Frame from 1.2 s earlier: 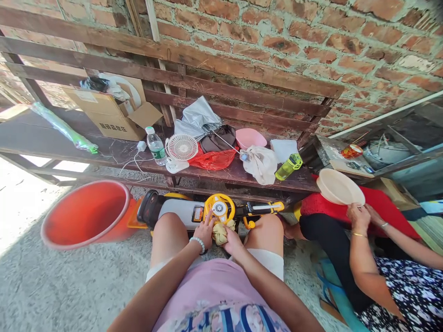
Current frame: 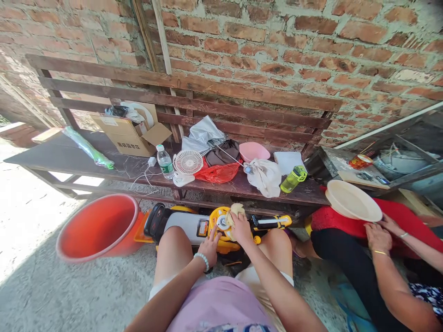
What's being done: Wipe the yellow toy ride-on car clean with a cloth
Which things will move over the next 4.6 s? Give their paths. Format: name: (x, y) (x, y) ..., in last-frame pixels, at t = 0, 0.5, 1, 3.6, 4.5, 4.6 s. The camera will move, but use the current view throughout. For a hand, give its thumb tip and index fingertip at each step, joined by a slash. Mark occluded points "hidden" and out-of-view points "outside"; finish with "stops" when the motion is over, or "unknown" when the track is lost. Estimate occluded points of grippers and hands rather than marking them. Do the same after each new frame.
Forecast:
pale yellow cloth: (235, 218) (224, 225) (210, 220) (234, 240) (252, 208) (248, 217)
left hand: (212, 254)/(220, 235) (214, 227)/(213, 226) (206, 227)/(212, 225) (221, 225)/(217, 223) (217, 233)/(210, 220) (217, 235)/(215, 219)
right hand: (234, 226)/(231, 214) (229, 241)/(218, 237) (214, 225)/(206, 222) (232, 250)/(233, 228) (254, 224)/(250, 209) (254, 225)/(249, 213)

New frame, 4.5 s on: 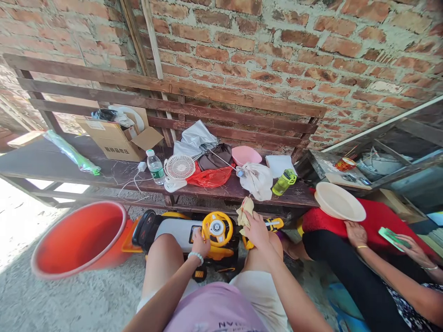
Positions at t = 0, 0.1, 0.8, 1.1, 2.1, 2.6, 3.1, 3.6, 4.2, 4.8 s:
pale yellow cloth: (244, 212) (241, 221) (251, 223) (249, 225) (248, 225) (258, 224) (256, 224) (245, 225) (270, 227) (257, 229)
left hand: (210, 239)/(203, 225) (210, 241)/(208, 224) (207, 247)/(213, 230) (206, 253)/(213, 229) (209, 250)/(211, 226) (209, 251)/(212, 226) (209, 255)/(211, 226) (210, 251)/(211, 226) stops
right hand: (247, 228)/(243, 213) (247, 229)/(242, 218) (254, 221)/(253, 215) (253, 223)/(251, 220) (252, 224)/(250, 218) (265, 225)/(261, 218) (258, 222)/(257, 219) (250, 222)/(246, 220) (273, 227)/(270, 221) (260, 227)/(256, 224)

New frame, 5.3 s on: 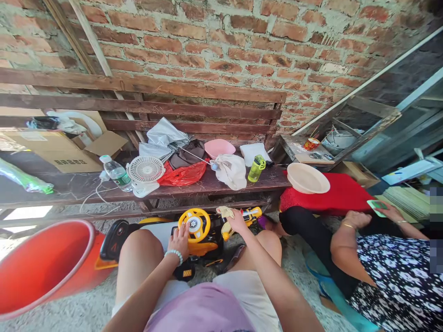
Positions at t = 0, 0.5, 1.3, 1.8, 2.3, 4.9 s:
pale yellow cloth: (226, 218) (253, 213) (238, 234) (249, 216) hidden (215, 214)
right hand: (229, 216)/(225, 213) (254, 217)/(251, 210) (236, 229)/(238, 228) (255, 208)/(254, 211) unknown

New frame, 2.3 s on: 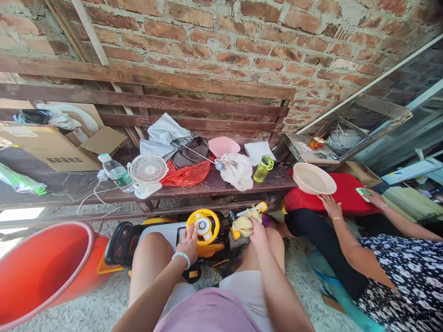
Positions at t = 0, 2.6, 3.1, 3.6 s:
pale yellow cloth: hidden (220, 215) (256, 211) (228, 212)

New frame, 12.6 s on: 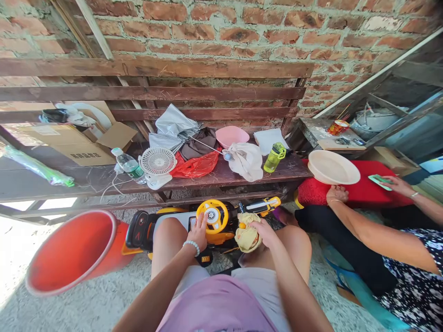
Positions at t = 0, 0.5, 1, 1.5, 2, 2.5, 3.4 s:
pale yellow cloth: (248, 233) (241, 233) (242, 231) (251, 232) (263, 232) (241, 234) (244, 232)
right hand: (248, 226)/(244, 223) (242, 222)/(240, 220) (250, 224)/(247, 222) (253, 233)/(252, 224) (262, 228)/(263, 214) (244, 222)/(241, 222) (245, 231)/(245, 223)

